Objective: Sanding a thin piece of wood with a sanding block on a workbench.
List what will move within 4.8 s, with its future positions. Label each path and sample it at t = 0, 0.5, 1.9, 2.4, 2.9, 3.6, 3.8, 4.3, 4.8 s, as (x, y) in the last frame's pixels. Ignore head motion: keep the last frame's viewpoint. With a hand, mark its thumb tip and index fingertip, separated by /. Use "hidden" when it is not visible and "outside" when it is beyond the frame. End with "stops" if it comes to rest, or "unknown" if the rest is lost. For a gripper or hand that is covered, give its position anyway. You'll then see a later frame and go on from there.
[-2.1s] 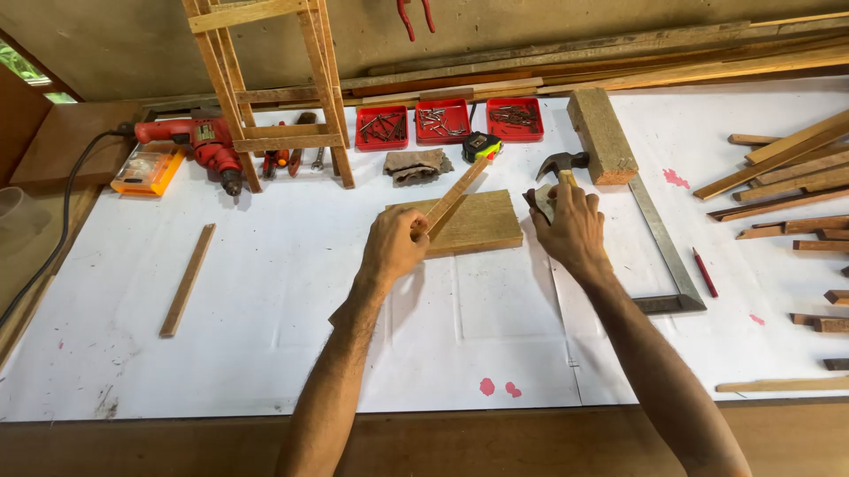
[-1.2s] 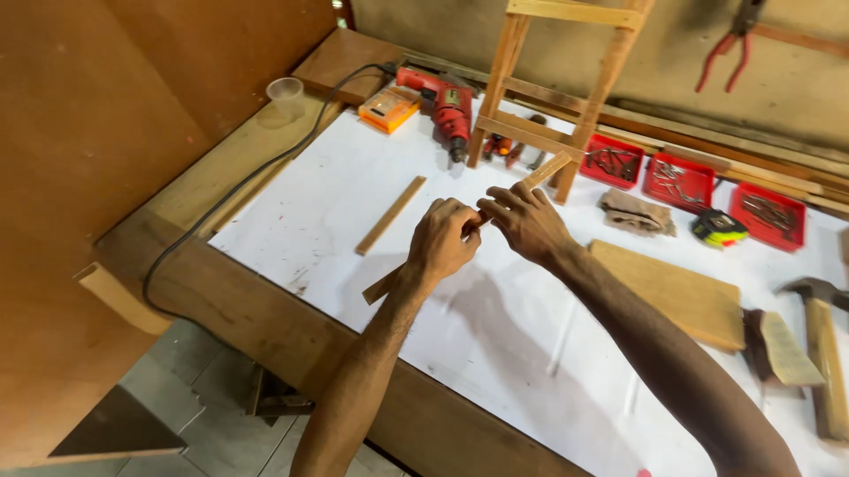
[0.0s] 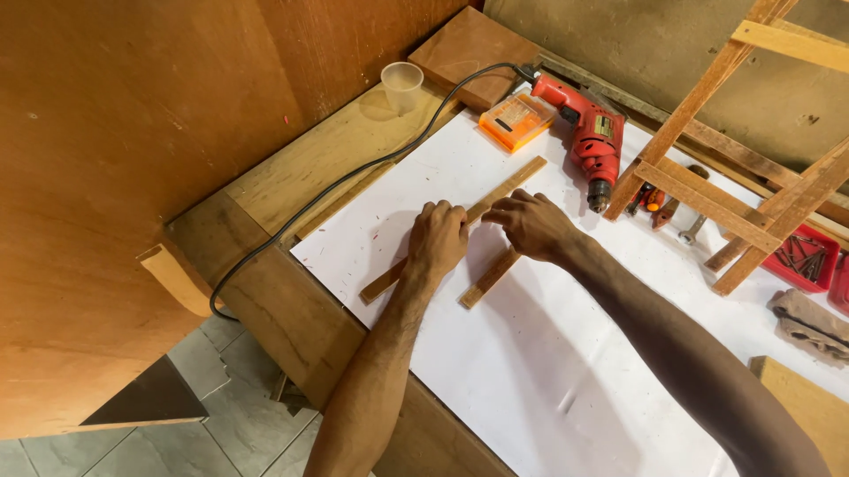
left hand: (465, 228)/(462, 221) (469, 231)/(467, 222) (615, 264)/(614, 255) outside outside outside outside outside outside
right hand: (505, 229)/(484, 219) (491, 225)/(482, 213) (636, 264)/(628, 250) outside outside outside outside outside outside

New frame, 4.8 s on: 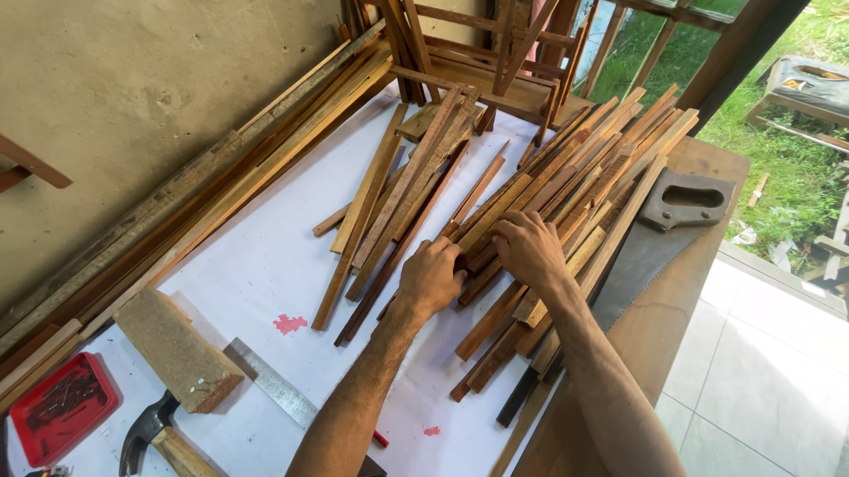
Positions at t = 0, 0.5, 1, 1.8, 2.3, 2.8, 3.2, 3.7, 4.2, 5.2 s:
yellowish flat wood slat: (358, 225) (358, 225) (358, 225) (361, 193) (372, 180) (451, 209) (462, 202) (454, 195) (458, 194) (450, 175)
bunch of mixed wood slats: (409, 192) (409, 188) (410, 208) (420, 216) (451, 231) (456, 250) (461, 246) (448, 237) (446, 240) (440, 249)
left hand: (461, 276)/(456, 256) (401, 257)/(378, 227) (395, 261)/(388, 237) (343, 252)/(337, 237) (339, 274)/(333, 257) (394, 300)/(392, 278) (418, 271)/(411, 258) (409, 249)/(388, 233) (396, 242)/(394, 246) (410, 260)/(393, 225)
right hand: (495, 237)/(495, 227) (468, 266)/(455, 246) (415, 223)/(420, 213) (404, 279)/(393, 260) (435, 272)/(410, 259) (454, 245)/(477, 240) (454, 246)/(446, 242) (453, 225)/(454, 216) (454, 225)/(454, 217) (470, 238)/(456, 222)

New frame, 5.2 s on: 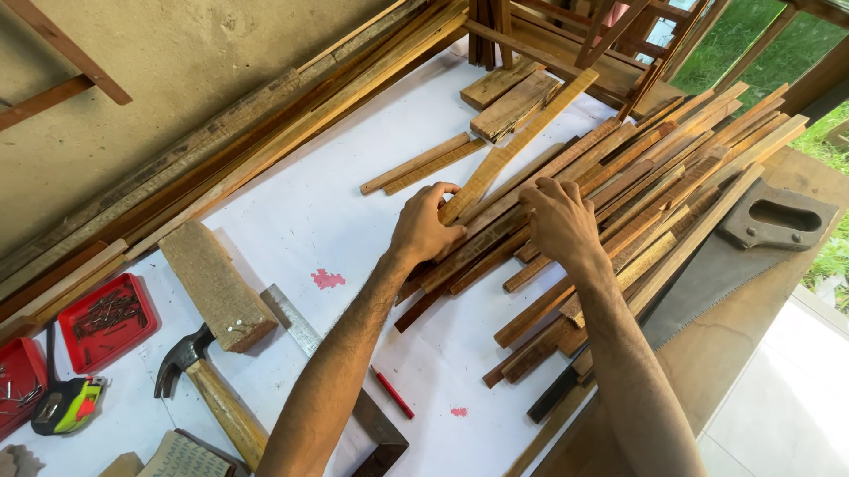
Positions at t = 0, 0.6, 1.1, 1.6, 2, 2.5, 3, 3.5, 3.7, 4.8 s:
thin reddish wood strip: hidden (536, 173) (528, 158) (548, 171) (542, 179) (544, 171) (481, 212) (374, 335) (246, 423) outside
yellowish flat wood slat: (516, 147) (530, 162) (530, 162) (530, 162) (530, 162) (530, 162) (530, 162) (530, 162) (530, 162) hidden
left hand: (468, 230)/(455, 190) (466, 222)/(464, 204) (464, 203)/(460, 206) (475, 217)/(467, 220) (465, 216)/(448, 227) (460, 219)/(450, 220) (397, 266)/(394, 244) (243, 397)/(227, 372) outside outside
right hand: (534, 216)/(522, 197) (550, 211)/(529, 194) (545, 210)/(532, 195) (552, 220)/(522, 173) (532, 183)/(531, 176) (524, 192)/(522, 178) (475, 222)/(484, 202) (375, 337)/(365, 316) (246, 430)/(224, 414) outside

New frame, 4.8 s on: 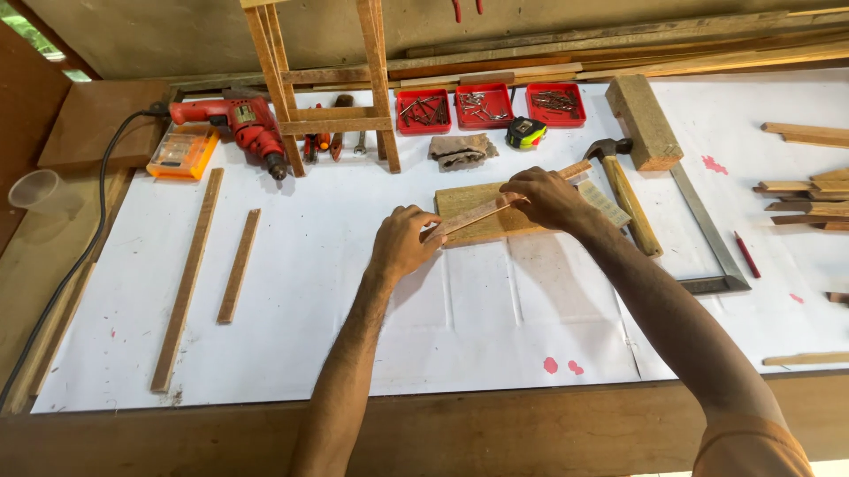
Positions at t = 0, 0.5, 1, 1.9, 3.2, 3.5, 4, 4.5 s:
sandpaper-wrapped sanding block: (601, 205) (590, 206) (585, 188) (548, 171) (539, 187) (568, 157) (538, 186) (536, 184)
left hand: (444, 240)/(436, 228) (523, 227)/(523, 194) (499, 215)/(492, 194) (500, 207)/(495, 197) (499, 212)/(493, 199) stops
right hand: (507, 205)/(501, 193) (585, 234)/(601, 205) (583, 216)/(589, 170) (540, 182)/(538, 165) (528, 198)/(526, 187) (552, 159)/(557, 156) (526, 200)/(525, 189) (519, 192)/(521, 180)

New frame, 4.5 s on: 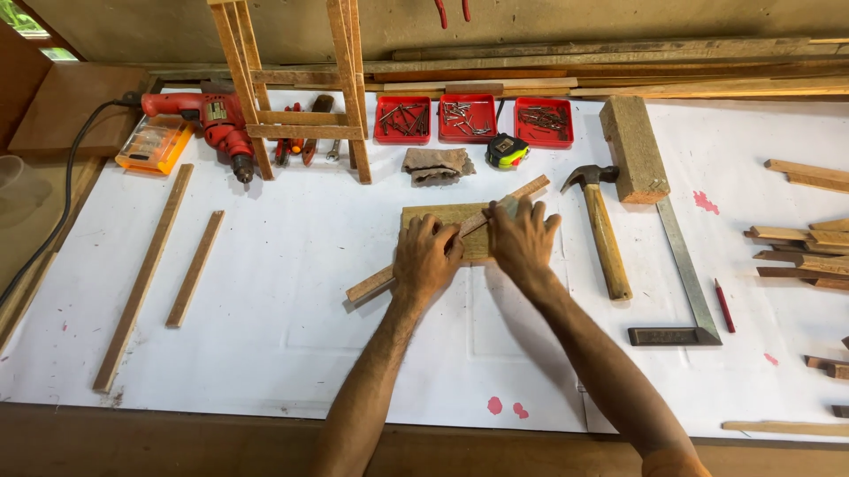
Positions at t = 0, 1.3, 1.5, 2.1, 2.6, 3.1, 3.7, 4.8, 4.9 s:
sandpaper-wrapped sanding block: (508, 213) (527, 199) (497, 222) (486, 222) (438, 234) (533, 209) (500, 222) (528, 231) (528, 231)
thin reddish wood strip: (448, 237) (419, 244) (412, 243) (410, 249) (413, 247) (419, 245) (411, 249) (392, 267) (392, 268)
left hand: (460, 244)/(454, 230) (424, 254)/(427, 238) (420, 252)/(423, 237) (416, 255)/(417, 253) (416, 251)/(419, 250) (418, 248)/(421, 246) (452, 242)/(456, 231) (459, 256)/(466, 246) (459, 257)/(466, 247)
right hand: (488, 221)/(493, 208) (530, 209)/(525, 195) (499, 246)/(483, 235) (495, 248)/(479, 242) (445, 266)/(435, 253) (535, 230)/(521, 220) (493, 250)/(489, 231) (507, 240)/(509, 225) (507, 243)/(509, 226)

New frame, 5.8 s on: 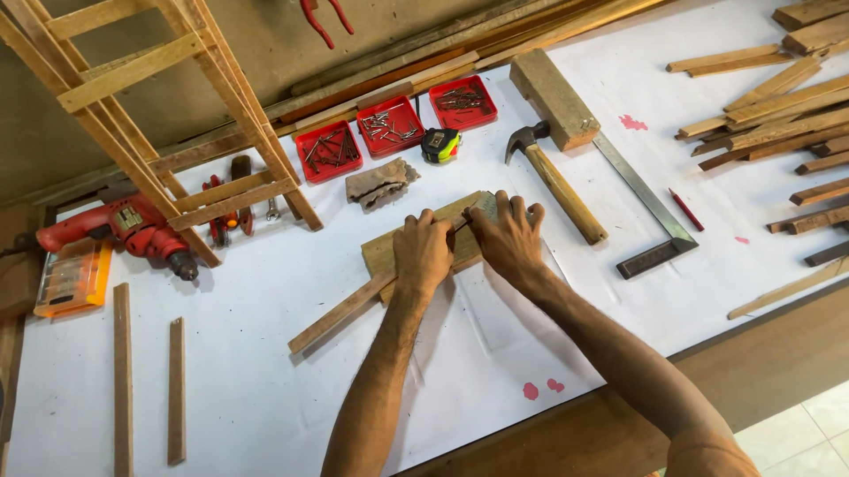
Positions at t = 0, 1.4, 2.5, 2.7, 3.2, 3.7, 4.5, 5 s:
sandpaper-wrapped sanding block: (486, 212) (479, 184) (511, 184) (506, 198) (428, 231) (463, 214) (432, 230) (431, 226)
thin reddish wood strip: (394, 273) (398, 265) (411, 249) (414, 244) (407, 250) (404, 253) (399, 252) (388, 255)
left hand: (442, 246)/(445, 234) (446, 235)/(447, 223) (440, 246)/(439, 234) (443, 242)/(440, 229) (404, 257)/(400, 252) (400, 258)/(395, 263) (392, 259)/(386, 261) (384, 259)/(379, 260)
right hand: (475, 226)/(472, 212) (478, 206)/(468, 196) (519, 202)/(504, 194) (514, 221)/(499, 214) (436, 258)/(421, 246) (480, 231)/(462, 229) (448, 251)/(433, 246) (448, 245)/(430, 242)

